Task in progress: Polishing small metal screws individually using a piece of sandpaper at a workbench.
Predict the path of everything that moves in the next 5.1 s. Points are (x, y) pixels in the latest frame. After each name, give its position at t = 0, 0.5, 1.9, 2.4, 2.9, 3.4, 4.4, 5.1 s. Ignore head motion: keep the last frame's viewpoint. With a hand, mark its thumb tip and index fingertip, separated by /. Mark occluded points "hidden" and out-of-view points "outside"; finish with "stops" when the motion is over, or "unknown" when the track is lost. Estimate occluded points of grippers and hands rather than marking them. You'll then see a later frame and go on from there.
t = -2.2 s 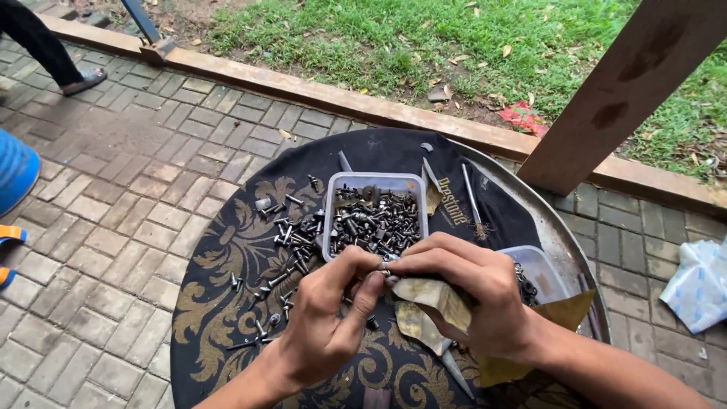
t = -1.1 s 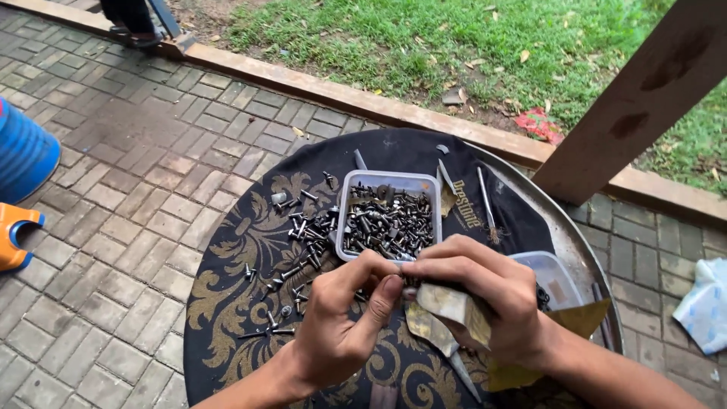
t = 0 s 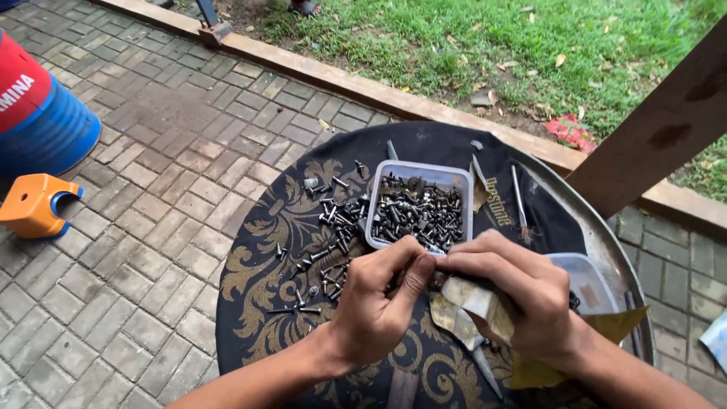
folded piece of sandpaper: (477, 303) (469, 298) (477, 306) (477, 299) (475, 288) (485, 291) (476, 298) (474, 305)
left hand: (431, 261)/(426, 286) (430, 263)/(429, 280) (434, 266)/(428, 288) (427, 257)/(416, 281) (425, 255)/(421, 260) (429, 265)/(426, 257) (429, 258)/(425, 271) (431, 266)/(423, 269)
right hand: (473, 321)/(444, 263) (456, 287)/(440, 262) (472, 326)/(443, 269) (461, 297)/(439, 261) (453, 277)/(437, 260) (458, 278)/(445, 257) (459, 294)/(438, 264) (460, 298)/(442, 261)

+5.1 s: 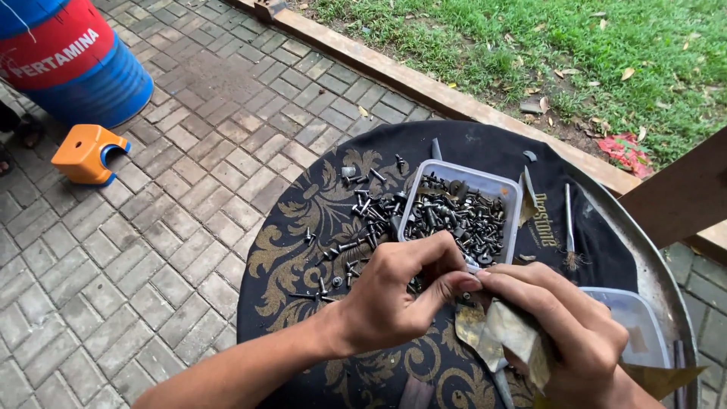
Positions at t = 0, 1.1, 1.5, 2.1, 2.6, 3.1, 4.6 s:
folded piece of sandpaper: (518, 334) (523, 338) (544, 311) (559, 285) (561, 254) (482, 253) (521, 255)
small metal screw: (477, 276) (473, 279) (472, 280) (471, 246) (468, 249) (466, 251) (471, 274)
left hand: (474, 281)/(462, 283) (477, 290)/(468, 288) (477, 296)/(457, 273) (465, 257)/(466, 236) (459, 258)/(470, 240) (457, 261)/(464, 252) (459, 274)/(468, 268)
right hand: (504, 324)/(486, 279) (499, 343)/(481, 281) (516, 293)/(504, 283) (523, 269)/(533, 264) (557, 249)/(581, 218) (496, 286)/(485, 257) (482, 296)/(460, 303)

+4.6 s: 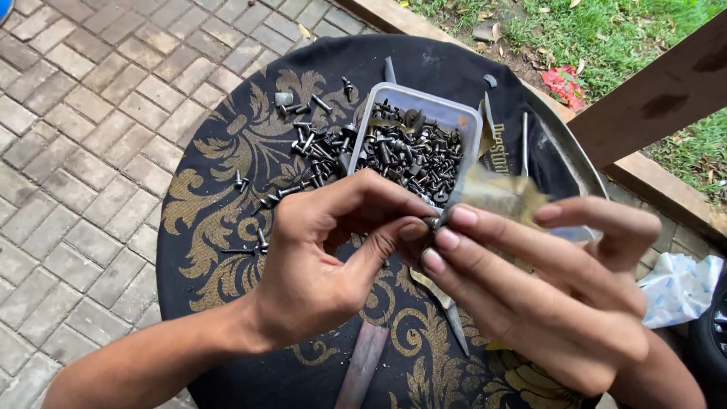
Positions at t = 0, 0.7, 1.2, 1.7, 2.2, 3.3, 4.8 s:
folded piece of sandpaper: (494, 199) (519, 162) (440, 209) (437, 225) (437, 245) (434, 246) (452, 235)
small metal screw: (432, 224) (432, 222) (415, 241) (403, 255) (392, 268) (394, 264) (395, 259)
left hand: (418, 225)/(428, 217) (417, 213)/(427, 213) (416, 233)/(418, 224) (395, 254)/(392, 253) (380, 260)/(384, 264) (385, 264)/(384, 261) (387, 260)/(381, 261)
right hand: (445, 250)/(419, 261) (512, 212)/(496, 195) (457, 218)/(425, 196) (414, 289)/(399, 265) (405, 298)/(391, 291) (401, 294)/(393, 289) (416, 287)/(407, 287)

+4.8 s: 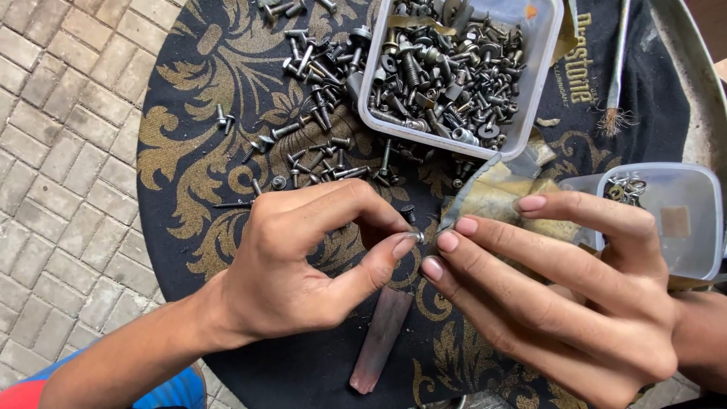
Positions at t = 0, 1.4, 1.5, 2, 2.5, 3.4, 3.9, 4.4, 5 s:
folded piece of sandpaper: (505, 204) (499, 218) (486, 232) (501, 215) (491, 224) (489, 230) (522, 204) (491, 232) (532, 203)
small metal screw: (417, 236) (423, 263) (423, 262) (422, 260) (424, 262) (424, 264) (422, 256) (423, 272) (417, 253)
left hand: (406, 237)/(398, 238) (413, 263)/(410, 260) (416, 263)/(410, 259) (413, 262)/(405, 257) (415, 260)/(406, 260) (417, 263)/(407, 262) (413, 254)/(403, 254) (413, 272)/(404, 267) (409, 254)/(409, 243)
right hand: (446, 280)/(433, 276) (450, 291)/(427, 285) (434, 295)/(419, 295) (455, 291)/(424, 281) (426, 295)/(420, 295) (433, 297)/(423, 299) (471, 266)/(445, 256) (423, 305)/(413, 308) (480, 283)/(459, 259)

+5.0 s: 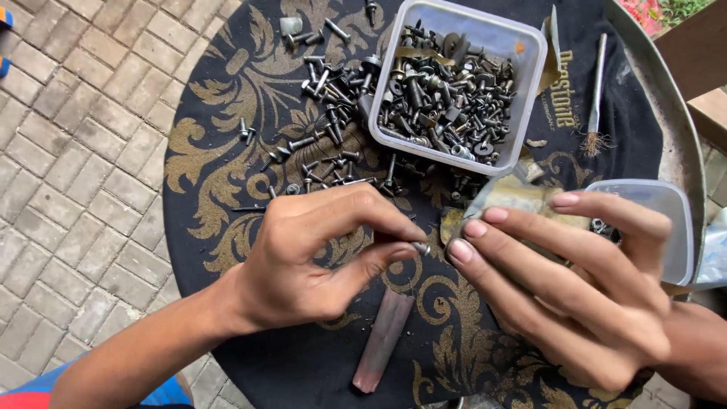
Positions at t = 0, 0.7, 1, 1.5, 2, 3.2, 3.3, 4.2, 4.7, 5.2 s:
folded piece of sandpaper: (517, 204) (485, 229) (513, 211) (500, 233) (510, 251) (576, 171) (587, 171) (560, 189) (572, 179) (496, 176)
small metal screw: (420, 247) (429, 246) (428, 246) (439, 260) hidden (484, 201) (487, 203) (489, 203) (472, 178) hidden
left hand: (413, 248)/(414, 237) (421, 255)/(422, 242) (420, 252)/(419, 241) (430, 263)/(435, 255) (447, 259)/(448, 263) (465, 198)/(482, 183) (470, 201)/(487, 186) (478, 211)/(488, 192) (457, 186)/(453, 177) (458, 158)/(465, 154)
right hand: (475, 273)/(457, 252) (500, 310)/(461, 249) (463, 277)/(442, 261) (459, 303)/(443, 281) (480, 307)/(466, 280) (519, 235)/(514, 220) (526, 238)/(516, 222) (509, 259)/(467, 246) (544, 236)/(490, 204) (515, 228)/(486, 203)

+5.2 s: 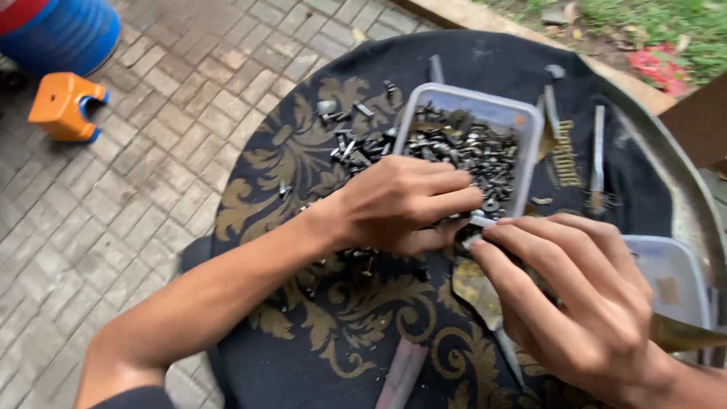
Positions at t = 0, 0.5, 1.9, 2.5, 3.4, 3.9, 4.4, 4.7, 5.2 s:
folded piece of sandpaper: (484, 227) (483, 238) (499, 293) (514, 276) (469, 291) (472, 305) (506, 281) (498, 260) (409, 252)
small metal screw: hidden hidden hidden hidden hidden hidden hidden (408, 257) (393, 257)
left hand: (461, 213)/(466, 209) (477, 212)/(475, 209) (493, 231)/(491, 217) (495, 216)/(490, 215) (480, 232)/(477, 232) (484, 231)/(480, 229) (456, 238)/(451, 231) (400, 267)/(400, 256) (389, 263)/(387, 255)
right hand: (500, 272)/(479, 250) (504, 269)/(482, 243) (487, 319)/(465, 281) (461, 290)/(450, 282) (456, 297)/(447, 280) (452, 302)/(445, 290) (466, 300)/(454, 269) (445, 262)/(445, 257) (403, 259)/(394, 254)

